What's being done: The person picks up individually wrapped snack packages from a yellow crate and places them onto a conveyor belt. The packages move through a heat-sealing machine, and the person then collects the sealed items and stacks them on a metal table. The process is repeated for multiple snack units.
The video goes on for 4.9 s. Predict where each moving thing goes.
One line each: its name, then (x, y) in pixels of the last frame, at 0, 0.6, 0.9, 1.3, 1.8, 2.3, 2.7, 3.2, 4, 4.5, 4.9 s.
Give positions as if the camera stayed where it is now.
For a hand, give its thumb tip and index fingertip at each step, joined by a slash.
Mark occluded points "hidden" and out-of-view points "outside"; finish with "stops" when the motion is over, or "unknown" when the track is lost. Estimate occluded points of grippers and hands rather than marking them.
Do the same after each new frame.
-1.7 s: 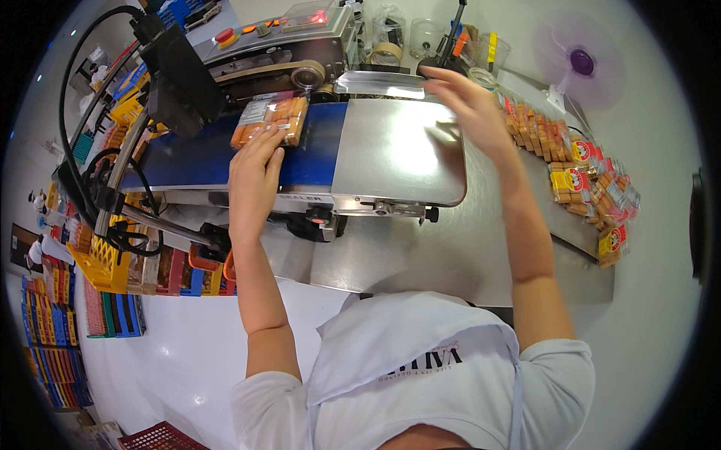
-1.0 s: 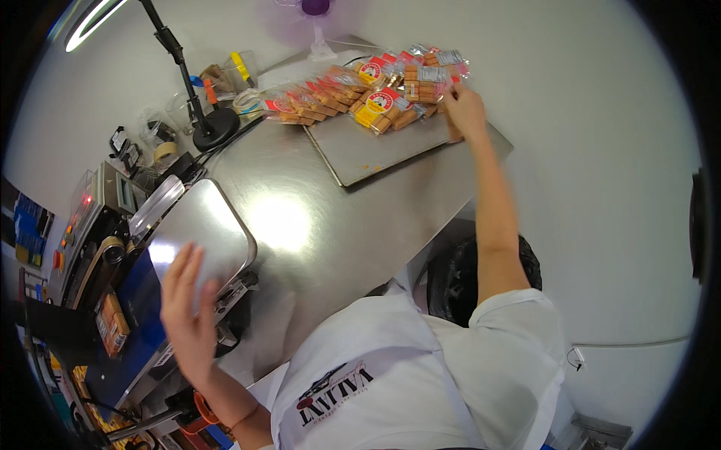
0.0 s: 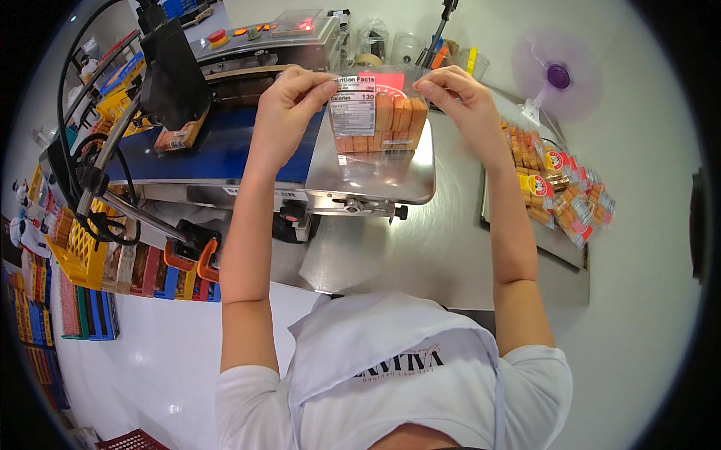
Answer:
clear packet of biscuit sticks: (377, 116) (360, 120) (359, 118) (351, 121) (307, 117) (282, 119) (254, 121) stops
clear packet of biscuit sticks: hidden hidden hidden hidden hidden hidden hidden hidden (89, 207) (127, 179) (86, 209)
left hand: (334, 88)/(335, 77) (336, 86)/(342, 83) (335, 90)/(341, 89) (324, 93)/(333, 86) (332, 142)/(330, 125) (306, 144)/(302, 126) (186, 246)/(175, 225) (367, 416)/(369, 418) (147, 357)/(145, 353) (192, 395)/(195, 394) (117, 365)/(117, 362)
right hand: (425, 86)/(421, 84) (394, 98)/(386, 95) (387, 94)/(383, 95) (367, 95)/(360, 95) (340, 86)/(337, 87) (337, 88)/(329, 83) (378, 72)/(357, 59) (277, 323)/(260, 332) (92, 233)/(95, 236) (118, 175)/(127, 179) (86, 217)/(96, 219)

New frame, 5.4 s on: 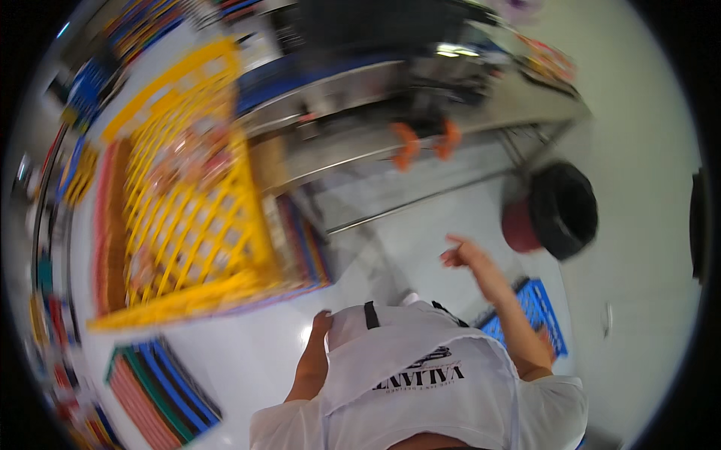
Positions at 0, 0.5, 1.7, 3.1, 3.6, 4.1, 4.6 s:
clear packet of biscuit sticks: (522, 54) (522, 54) (539, 62) (499, 33) (499, 46) (464, 44) (459, 46)
left hand: (336, 320)/(333, 314) (513, 216)/(513, 215) (532, 56)/(524, 45) (501, 16)/(495, 11) (498, 20)/(493, 16) (464, 23)/(463, 23) (471, 29)/(468, 26)
right hand: (460, 254)/(444, 248) (512, 252)/(500, 249) (541, 60)/(541, 63) (524, 23)/(517, 19) (515, 25)/(510, 22) (484, 27)/(480, 28) (472, 26)/(467, 27)

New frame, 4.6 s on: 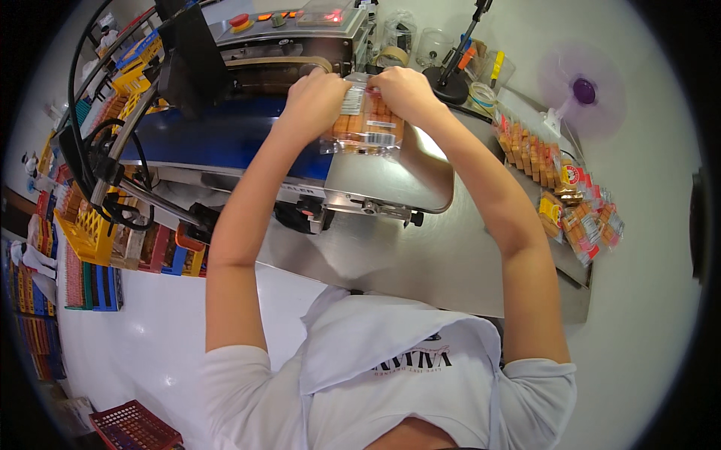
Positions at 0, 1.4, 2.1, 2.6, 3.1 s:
clear packet of biscuit sticks: (364, 118) (231, 111) (197, 128) stops
clear packet of biscuit sticks: (550, 214) (541, 195) (563, 173) (300, 421) (260, 402)
left hand: (332, 99)/(344, 92) (297, 129)/(298, 111) (426, 193)/(423, 144) (315, 320)/(282, 274) (280, 376)/(262, 364)
right hand: (379, 90)/(374, 90) (546, 216)/(550, 216) (573, 165)/(570, 174) (371, 309)/(369, 288) (251, 335)/(251, 333)

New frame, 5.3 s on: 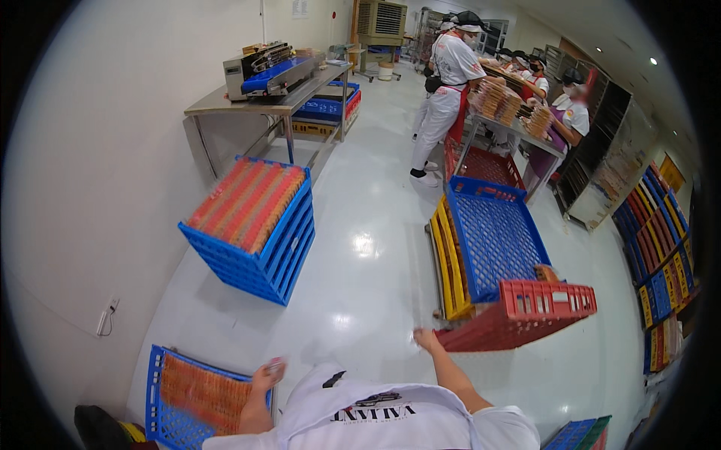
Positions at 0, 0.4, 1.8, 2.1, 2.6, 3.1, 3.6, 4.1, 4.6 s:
clear packet of biscuit sticks: (272, 370) (281, 328) (365, 115) (378, 98) (393, 78) (384, 85) (430, 91) (418, 79) (406, 66)
left hand: (279, 370)/(281, 365) (289, 330)/(290, 329) (365, 115)/(364, 114) (365, 116)/(363, 117) (392, 78)/(392, 78) (387, 87)/(389, 87) (428, 90)/(430, 91) (427, 95)/(427, 99) (407, 63)/(405, 66)
right hand: (415, 335)/(415, 336) (405, 281)/(406, 286) (404, 105)/(404, 106) (413, 78)/(415, 79) (437, 71)/(442, 69) (440, 87)/(444, 86) (424, 82)/(423, 84) (400, 94)/(399, 97) (403, 66)/(402, 68)

